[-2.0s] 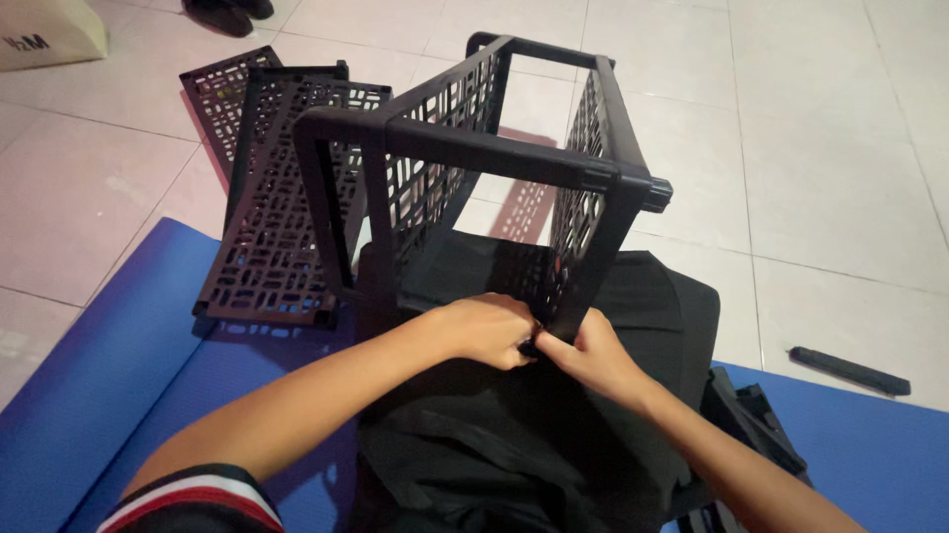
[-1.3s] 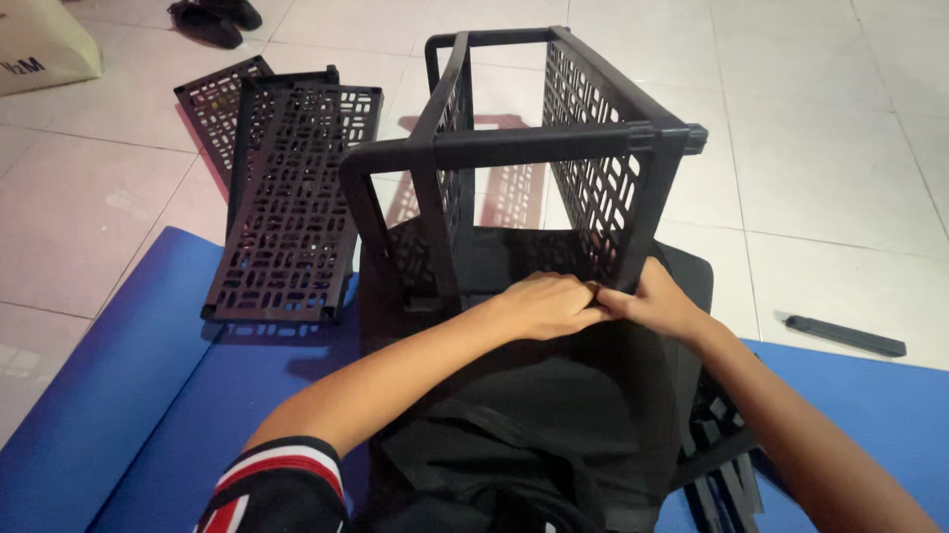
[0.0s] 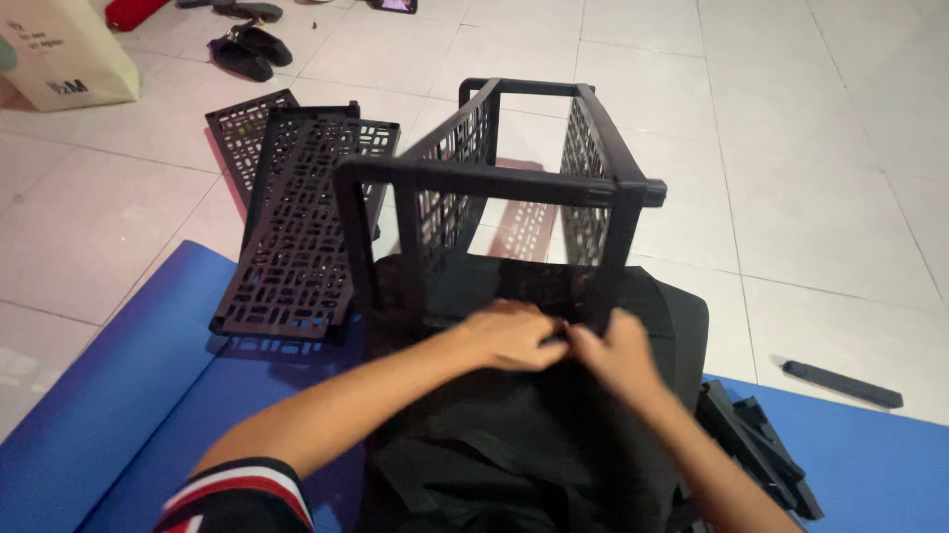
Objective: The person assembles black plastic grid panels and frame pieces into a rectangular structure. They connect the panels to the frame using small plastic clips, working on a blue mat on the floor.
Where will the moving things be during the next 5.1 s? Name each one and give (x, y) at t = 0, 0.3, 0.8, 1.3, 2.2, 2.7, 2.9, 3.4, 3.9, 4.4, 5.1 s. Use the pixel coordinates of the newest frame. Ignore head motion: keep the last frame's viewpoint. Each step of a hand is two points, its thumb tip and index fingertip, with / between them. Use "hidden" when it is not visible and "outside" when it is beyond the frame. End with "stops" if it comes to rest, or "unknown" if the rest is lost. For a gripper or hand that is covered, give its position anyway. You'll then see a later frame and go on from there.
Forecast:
black grid panel with U-shaped handles: (449, 192) (445, 187) (451, 188) (439, 194) (485, 76) (479, 74) (492, 80) (499, 59) (493, 85) (490, 115) (485, 127)
black plastic grid panel: (596, 200) (600, 198) (595, 206) (592, 212) (653, 92) (621, 86) (613, 84) (592, 67) (579, 95) (577, 130) (618, 159)
black plastic connecting rod: (537, 87) (539, 90) (542, 91) (528, 95) (535, 183) (529, 193) (527, 187) (521, 205) (517, 221) (520, 253) (542, 287)
black plastic connecting rod: hidden hidden hidden (515, 192) hidden hidden (524, 241) (527, 170) (532, 181) (538, 201) (553, 140)
left hand: (567, 352)/(560, 332) (562, 348)/(552, 315) (529, 348)/(541, 312) (375, 268)/(339, 231) (492, 183)/(450, 143) (496, 226)/(476, 202) (495, 190)/(478, 177) (490, 148)/(475, 117) (487, 145)/(474, 135) (517, 224)/(521, 188) (573, 169)/(573, 140)
right hand: (580, 329)/(586, 320) (586, 315)/(588, 302) (555, 345)/(582, 292) (576, 342)/(603, 312) (596, 195)/(663, 145) (586, 216)/(602, 214) (585, 174)/(604, 175) (587, 115)/(595, 120) (583, 126)/(596, 131) (572, 221)/(596, 195) (613, 195)/(622, 168)

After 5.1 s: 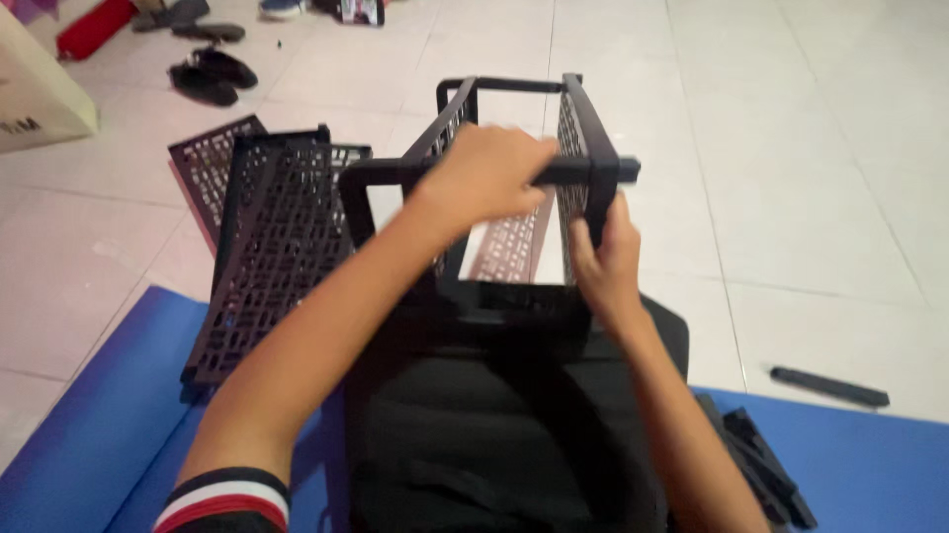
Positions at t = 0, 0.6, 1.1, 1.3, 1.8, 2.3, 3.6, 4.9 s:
black grid panel with U-shaped handles: (445, 155) (446, 190) (442, 186) (441, 185) (403, 201) (366, 212) (446, 175) (446, 175)
black plastic grid panel: (581, 185) (570, 201) (568, 194) (568, 188) (606, 227) (623, 225) (586, 256) (609, 237)
black plastic connecting rod: (512, 318) (497, 347) (499, 348) (499, 349) (511, 334) (520, 325) (513, 234) hidden
black plastic connecting rod: (512, 172) (505, 218) (503, 224) (506, 224) (461, 179) (415, 154) (372, 223) (372, 223)
left hand: (536, 196)/(535, 167) (582, 245)/(560, 223) (581, 249)/(554, 227) (578, 251)/(552, 231) (539, 189)/(542, 168) (500, 154)/(459, 147) (436, 228)/(438, 217) (621, 437)/(617, 339)
right hand: (579, 220)/(586, 193) (576, 248)/(587, 192) (578, 254)/(574, 197) (577, 257)/(571, 197) (647, 259)/(637, 222) (668, 247)/(757, 189) (673, 343)/(648, 317) (813, 432)/(722, 411)

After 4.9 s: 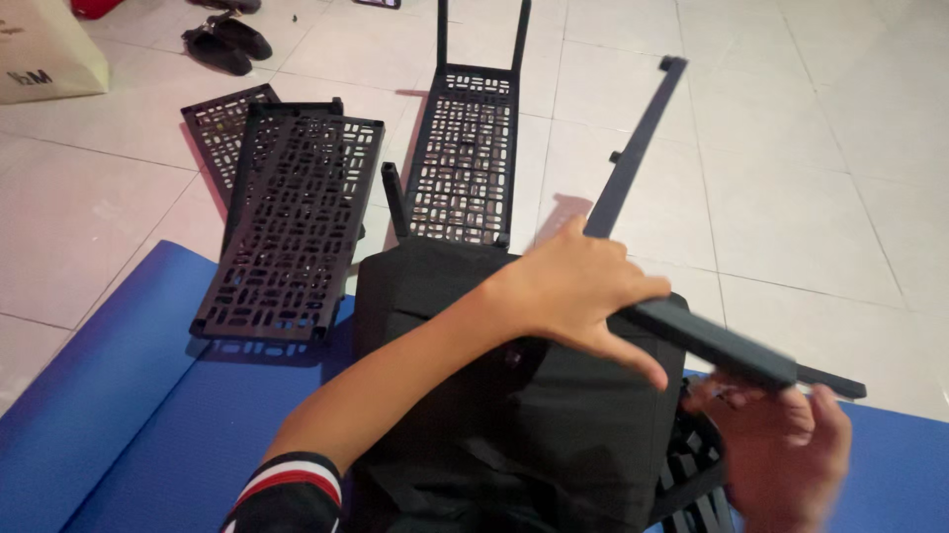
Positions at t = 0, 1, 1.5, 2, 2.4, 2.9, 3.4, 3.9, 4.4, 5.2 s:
black plastic grid panel: (638, 207) (712, 285) (683, 272) (678, 263) (681, 269) (674, 260) (672, 262) (682, 262) (682, 273) (657, 231)
black plastic connecting rod: hidden (563, 407) (578, 367) (564, 359) (562, 361) (567, 364) (572, 368) (600, 372) (580, 380) (550, 345)
left hand: (644, 388)/(640, 303) (629, 312)/(625, 273) (625, 282)/(621, 267) (603, 278)/(601, 267) (611, 282)/(610, 268) (614, 282)/(609, 266) (608, 283)/(605, 264) (623, 285)/(613, 266) (613, 292)/(609, 271) (578, 268)/(577, 248)
right hand: (823, 396)/(736, 379) (570, 342)/(576, 303) (581, 328)/(580, 283) (563, 326)/(561, 283) (562, 332)/(566, 284) (570, 339)/(569, 292) (573, 339)/(571, 293) (600, 348)/(592, 296) (577, 352)/(580, 307) (533, 321)/(537, 281)

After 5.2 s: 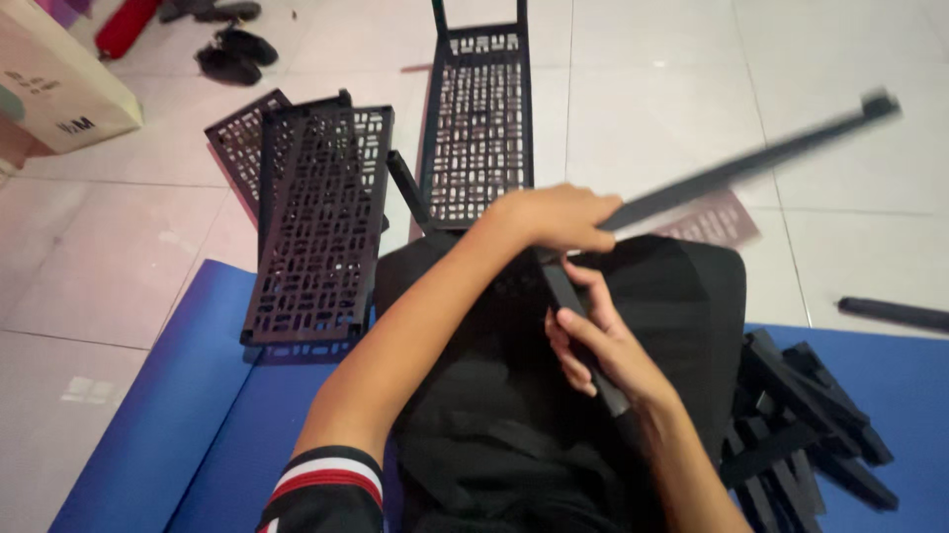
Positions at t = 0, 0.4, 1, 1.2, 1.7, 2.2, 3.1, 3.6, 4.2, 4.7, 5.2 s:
black plastic grid panel: (697, 190) (705, 214) (695, 196) (704, 212) (694, 189) (621, 170) (793, 186) (781, 193) (781, 216) (775, 243) (787, 145)
black plastic connecting rod: (584, 338) (564, 342) (574, 340) (572, 343) (653, 353) (822, 371) hidden hidden hidden hidden hidden
left hand: (608, 245)/(606, 222) (606, 246)/(606, 228) (605, 246)/(602, 228) (610, 251)/(604, 235) (588, 225)/(593, 208) (571, 188)/(563, 185) (697, 220)/(706, 196) (716, 250)/(722, 238) (713, 257)/(720, 254) (708, 255)/(736, 277) (471, 176)/(472, 175)
right hand: (560, 314)/(562, 268) (546, 315)/(560, 263) (555, 316)/(559, 267) (549, 318)/(558, 269) (655, 347)/(669, 291) (790, 384)/(807, 333) (896, 352)/(850, 313) (771, 314)/(794, 285) (780, 320)/(782, 288) (761, 331)/(782, 312) (794, 227)/(781, 222)

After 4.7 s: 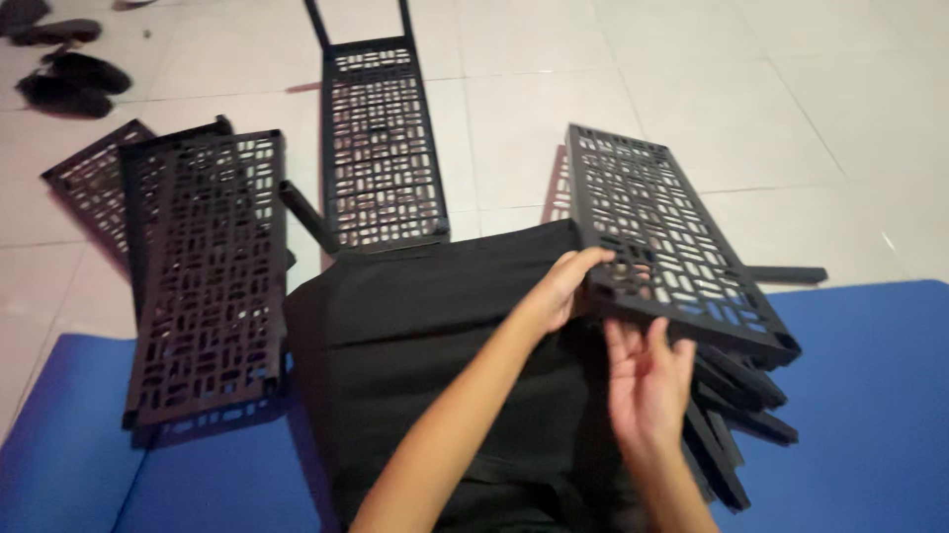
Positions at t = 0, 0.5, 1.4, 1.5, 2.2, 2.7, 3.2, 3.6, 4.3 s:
black grid panel with U-shaped handles: (381, 148) (381, 148) (417, 144) (426, 139) (412, 134) (405, 119) (405, 143) (412, 195) (391, 227)
black plastic grid panel: (660, 237) (654, 144) (627, 170) stops
black plastic connecting rod: (310, 218) (310, 218) (427, 213) (453, 216) (476, 180) (481, 154) (505, 75) (542, 181) (518, 321)
left hand: (606, 253)/(632, 270) (370, 196)/(371, 195) (434, 234)/(418, 221) (448, 252)/(442, 245) (412, 223)/(413, 222) (413, 194)/(385, 171) (385, 107)/(350, 77) (423, 206)/(375, 199) (450, 382)/(373, 306)
right hand: (660, 321)/(674, 299) (670, 216)/(659, 212) (520, 191)/(521, 163) (451, 238)/(463, 182) (483, 160)/(484, 162) (523, 140)/(503, 133) (646, 175)/(560, 113) (712, 142)/(630, 149) (439, 377)/(473, 350)

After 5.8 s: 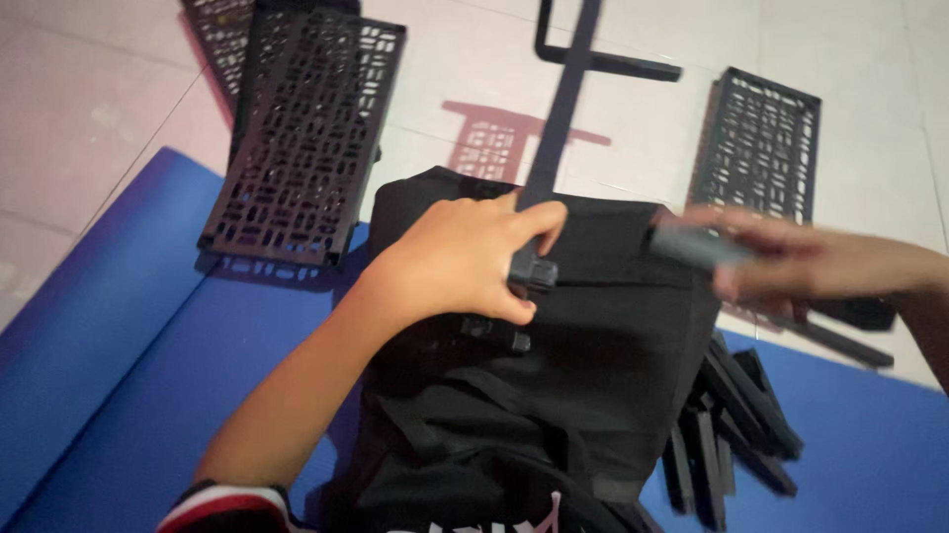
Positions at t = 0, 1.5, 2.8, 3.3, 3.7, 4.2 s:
black grid panel with U-shaped handles: (552, 141) (649, 97) outside outside (633, 21) (578, 114)
left hand: (529, 312)/(543, 240) (623, 327)/(651, 248) (549, 137)/(559, 94) outside (659, 167)/(707, 142) (580, 282)/(619, 272)
right hand: (706, 277)/(671, 219) (718, 20)/(694, 46) outside (569, 99)/(592, 111) (628, 143)/(639, 113) outside

